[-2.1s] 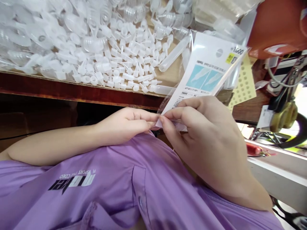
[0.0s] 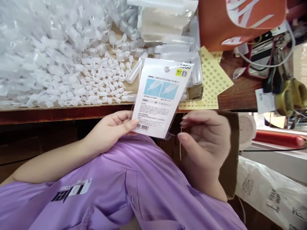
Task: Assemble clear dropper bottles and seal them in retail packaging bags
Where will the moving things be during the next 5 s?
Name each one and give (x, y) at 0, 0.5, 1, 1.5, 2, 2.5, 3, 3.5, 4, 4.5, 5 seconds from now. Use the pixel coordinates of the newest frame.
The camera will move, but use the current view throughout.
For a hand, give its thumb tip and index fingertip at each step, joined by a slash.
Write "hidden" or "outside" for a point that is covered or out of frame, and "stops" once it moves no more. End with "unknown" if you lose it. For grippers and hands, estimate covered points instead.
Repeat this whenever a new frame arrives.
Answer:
retail bag with printed card: (160, 99) (155, 96) (152, 96) (155, 97) (155, 101) (138, 100) hidden hidden hidden hidden hidden
translucent dropper bottle body: hidden hidden hidden hidden hidden hidden hidden (162, 62) (151, 65) (155, 58) (173, 56)
left hand: (141, 121)/(147, 117) (150, 128)/(154, 116) (148, 124)/(153, 116) (148, 130)/(154, 120) (147, 137)/(151, 120) (146, 132)/(148, 116) (99, 126)/(119, 86) (74, 117)/(94, 94) outside outside outside
right hand: (172, 133)/(183, 120) (174, 123)/(174, 128) (174, 118)/(167, 117) (154, 128)/(163, 118) (168, 134)/(168, 134) (162, 136)/(159, 133) unknown

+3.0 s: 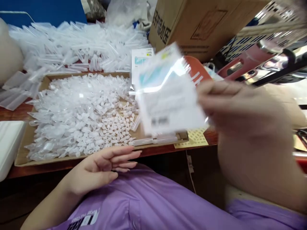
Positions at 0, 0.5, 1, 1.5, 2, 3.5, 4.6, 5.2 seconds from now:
translucent dropper bottle body: hidden (154, 124) (148, 123) (149, 121) (159, 129) (128, 164) (130, 169) (129, 168)
translucent dropper bottle body: hidden hidden hidden hidden (120, 61) (123, 160) (125, 164) (126, 164)
white dropper nozzle tip: hidden hidden hidden hidden hidden (134, 144) (139, 160) (140, 157)
left hand: (120, 175)/(132, 149) (101, 167)/(115, 150) (119, 90)/(116, 95) (113, 63)/(109, 61) (123, 71)/(118, 74) (132, 161)/(136, 170) (136, 168)/(138, 173) (135, 167)/(139, 177)
right hand: (192, 94)/(193, 101) (151, 111)/(152, 115) (147, 124)/(149, 122) (149, 122)/(146, 113) (160, 126)/(162, 112) (135, 144)/(135, 146) (138, 150)/(138, 153) (134, 136)/(133, 137)

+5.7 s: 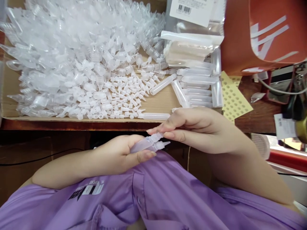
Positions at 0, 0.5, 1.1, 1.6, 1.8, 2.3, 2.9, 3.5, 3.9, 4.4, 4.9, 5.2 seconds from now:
translucent dropper bottle body: (150, 148) (151, 155) (147, 139) (138, 135) (143, 137) (151, 137) (150, 144) (144, 142) (140, 142) (144, 140) (156, 150) (158, 151)
translucent dropper bottle body: (143, 144) (144, 147) (138, 135) (129, 131) (133, 132) (140, 135) (141, 139) (135, 138) (131, 138) (137, 135) (148, 145) (150, 148)
white dropper nozzle tip: (166, 144) (166, 154) (162, 128) (154, 125) (160, 129) hidden hidden hidden hidden hidden hidden hidden
white dropper nozzle tip: (161, 135) (159, 140) (153, 122) (143, 118) (148, 120) (157, 123) (161, 131) (153, 129) (148, 126) (154, 124) hidden hidden
clear pointed bottle cap: hidden hidden (141, 71) (163, 110) (165, 127) (166, 132) (167, 139) (156, 141) (154, 137) (159, 134) (169, 146) (172, 149)
clear pointed bottle cap: hidden hidden hidden hidden hidden hidden hidden hidden (140, 61) (181, 88) (168, 141) (168, 144)
left hand: (157, 153)/(151, 155) (154, 153)/(144, 159) (154, 140)/(152, 145) (145, 137)/(144, 146) (149, 140)/(140, 155) (157, 142)/(147, 152) (156, 147)/(152, 152) (150, 148)/(141, 156) (148, 146)/(140, 163) (153, 142)/(143, 158) (161, 155)/(156, 154) (165, 158)/(159, 157)
right hand: (161, 136)/(161, 139) (160, 138)/(163, 146) (148, 77)/(143, 78) (160, 113)/(147, 109) (168, 131)/(157, 124) (168, 145)/(159, 129) (163, 145)/(163, 138) (150, 132)/(163, 144) (153, 67)/(145, 71) (179, 92)/(181, 82) (166, 132)/(176, 144) (170, 138)/(172, 143)

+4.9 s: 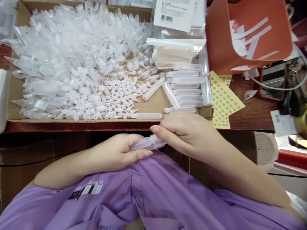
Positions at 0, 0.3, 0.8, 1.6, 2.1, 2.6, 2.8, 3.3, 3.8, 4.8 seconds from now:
retail bag with printed card: (175, 14) (175, 14) (175, 14) (175, 14) (175, 14) (175, 14) outside outside (159, 39) (140, 88)
translucent dropper bottle body: (148, 148) (150, 149) (150, 149) (150, 150) (161, 148) (270, 140) (228, 131) (192, 141) (188, 162) (151, 146)
translucent dropper bottle body: (141, 144) (142, 146) (142, 146) (143, 145) (149, 143) (257, 126) (216, 123) (180, 137) (174, 159) (141, 144)
clear pointed bottle cap: (160, 144) (163, 147) (165, 145) (170, 141) (182, 140) hidden (272, 136) (209, 136) (204, 161) hidden
clear pointed bottle cap: (156, 139) (158, 142) (155, 142) (163, 139) (172, 133) hidden (285, 121) (195, 124) (188, 152) hidden
white adhesive backing strip: hidden hidden hidden hidden (175, 42) (175, 42) (171, 43) (175, 100) (142, 125) (160, 138)
left hand: (151, 152)/(148, 152) (155, 155)/(151, 155) (156, 155)/(152, 154) (160, 156)/(154, 157) (168, 157)/(159, 156) unknown
right hand: (153, 129)/(166, 141) (156, 134)/(162, 141) (154, 137)/(157, 140) (157, 148)/(150, 140) (179, 152)/(156, 121) (247, 134)/(196, 122) (219, 121)/(204, 115) (169, 153)/(154, 145) (156, 182)/(147, 176) (158, 170)/(157, 129)

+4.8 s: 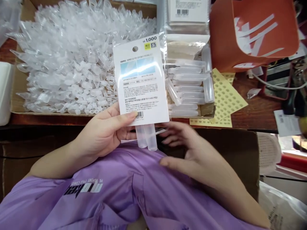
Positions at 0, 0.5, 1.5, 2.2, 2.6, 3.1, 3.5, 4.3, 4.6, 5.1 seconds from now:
retail bag with printed card: (141, 82) (149, 94) (155, 88) (152, 93) (138, 113) (139, 111) (154, 93) (159, 108) (160, 103) (159, 105)
translucent dropper bottle body: (152, 138) (161, 139) hidden hidden hidden hidden hidden hidden hidden hidden
translucent dropper bottle body: (141, 137) (150, 140) hidden hidden hidden hidden hidden hidden hidden hidden
white adhesive backing strip: (161, 132) (168, 140) (160, 135) (160, 151) (153, 164) (153, 157) (152, 146) (152, 158) (153, 155) (151, 150)
left hand: (141, 111)/(145, 101) (152, 116)/(154, 104) (155, 90)/(175, 95) (163, 124)/(166, 103) (148, 110)/(155, 98) (150, 112)/(156, 90) (160, 128)/(165, 106) (163, 134)/(172, 124) (163, 131)/(174, 121) (155, 133)/(164, 126)
right hand: (158, 164)/(158, 124) (151, 151)/(164, 106) (178, 113)/(171, 98) (169, 116)/(161, 97) (157, 133)/(154, 114) (159, 128)/(157, 112) (164, 119)/(171, 101) (163, 144)/(169, 128) (163, 142)/(169, 125) (169, 140)/(175, 124)

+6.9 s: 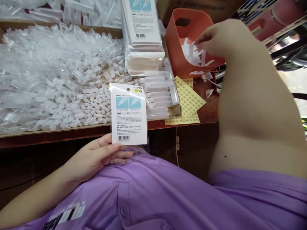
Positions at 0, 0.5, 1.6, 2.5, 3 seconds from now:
left hand: (124, 143)/(129, 136) (123, 140)/(131, 137) (126, 140)/(134, 140) (122, 146)/(131, 143) (120, 146)/(132, 143)
right hand: (213, 27)/(203, 41) (149, 122)/(151, 108) (129, 167)/(124, 167) (121, 136)/(126, 141) (121, 136)/(127, 142)

